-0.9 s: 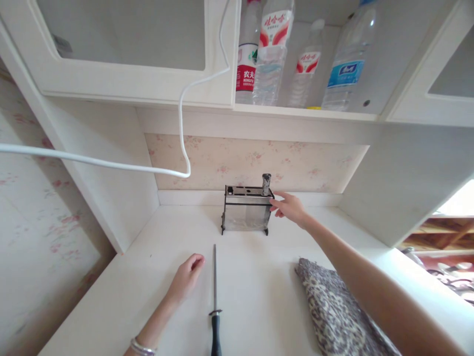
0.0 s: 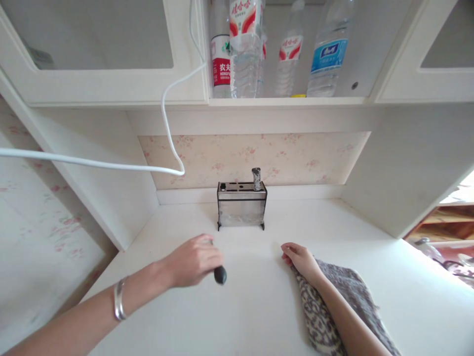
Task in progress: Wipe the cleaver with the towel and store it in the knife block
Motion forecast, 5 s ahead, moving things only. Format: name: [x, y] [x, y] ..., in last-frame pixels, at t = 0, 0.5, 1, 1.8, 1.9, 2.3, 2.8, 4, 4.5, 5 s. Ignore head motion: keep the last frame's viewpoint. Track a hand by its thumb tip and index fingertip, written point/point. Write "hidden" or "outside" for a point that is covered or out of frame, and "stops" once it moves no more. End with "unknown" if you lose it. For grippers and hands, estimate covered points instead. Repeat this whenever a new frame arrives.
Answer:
black and steel knife block: [241, 205] [241, 205] [241, 205] [241, 205] [241, 205] [241, 205] [241, 205] [272, 192] [303, 198] [299, 198]
honing steel with black handle: [216, 260] [215, 151] [222, 152] [240, 156] [242, 161] [243, 179] [243, 180] [273, 171] [305, 177] [305, 177]
cleaver with mottled handle: [257, 186] [257, 186] [257, 186] [257, 186] [257, 186] [257, 186] [257, 186] [288, 172] [320, 178] [318, 179]
left hand: [216, 265]/[220, 269] [216, 145]/[210, 144] [227, 146]/[222, 145] [245, 150]/[242, 150] [247, 156]/[243, 156] [247, 179]/[244, 179] [247, 182]/[244, 180] [250, 190]/[251, 189] [282, 192]/[284, 193] [256, 212]/[257, 222]
right hand: [283, 248]/[281, 250] [284, 247]/[280, 249] [284, 247]/[280, 249] [285, 248]/[281, 251] [285, 248]/[281, 251] [285, 247]/[281, 250] [280, 239]/[278, 242] [294, 186]/[290, 180] [327, 194]/[323, 187] [320, 217]/[324, 210]

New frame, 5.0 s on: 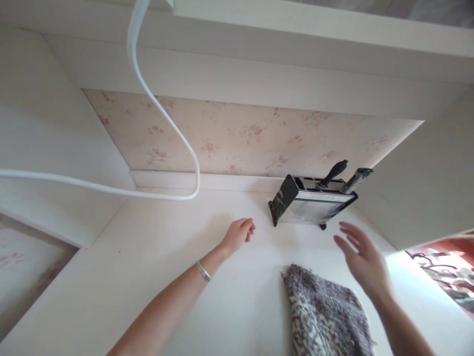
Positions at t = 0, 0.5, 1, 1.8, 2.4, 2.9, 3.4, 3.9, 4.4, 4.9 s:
gray leopard-print towel: [327, 314] [347, 308] [358, 309] stops
left hand: [253, 218]/[253, 230] [205, 254]/[194, 270] [211, 262]/[199, 279] [213, 265]/[207, 283] stops
right hand: [335, 236]/[340, 225] [308, 280]/[310, 261] [262, 255]/[262, 253] [211, 274]/[209, 282] stops

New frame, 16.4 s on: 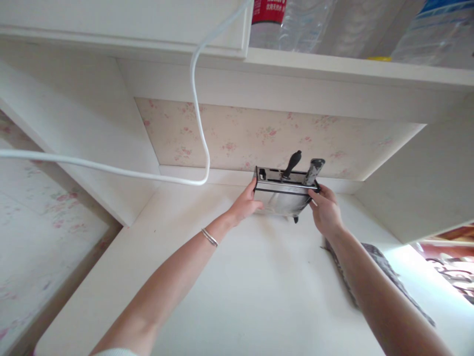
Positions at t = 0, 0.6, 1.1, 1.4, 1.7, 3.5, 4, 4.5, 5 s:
black and steel knife block: [284, 194] [244, 196] stops
honing steel with black handle: [288, 171] [248, 172] [249, 171] [250, 166] [255, 145] [140, 279] [145, 278] stops
cleaver with mottled handle: [310, 179] [268, 180] [268, 180] [268, 180] [268, 180] hidden [281, 143] [217, 212] [178, 255]
left hand: [262, 206]/[264, 177] [220, 208]/[222, 181] [251, 178]/[247, 168] [258, 164]/[253, 165] [266, 132]/[259, 132] [134, 312]/[137, 294] [129, 316]/[137, 296] [132, 319]/[140, 295] [132, 314]/[136, 291]
right hand: [310, 190]/[315, 184] [267, 200]/[273, 186] [264, 256]/[260, 255] [267, 251]/[263, 252] [268, 251]/[264, 251] unknown

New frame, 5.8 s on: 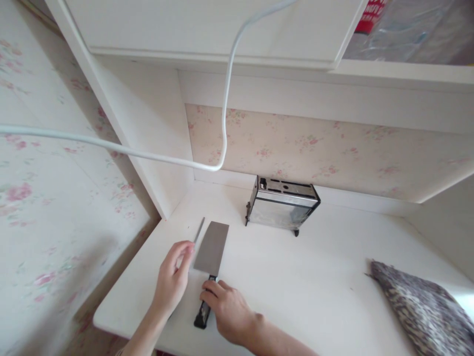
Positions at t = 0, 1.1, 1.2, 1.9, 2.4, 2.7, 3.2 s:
black and steel knife block: [281, 205] [255, 184] [251, 183] [224, 178] stops
gray leopard-print towel: [424, 311] [424, 311] [424, 311] [424, 311] [424, 311] [424, 311] [392, 297]
right hand: [216, 310]/[201, 301] [282, 183]/[279, 180] [278, 181]/[275, 178] [240, 181]/[243, 170] [252, 212]/[253, 198] [342, 261]/[350, 247] [350, 277]/[351, 265]

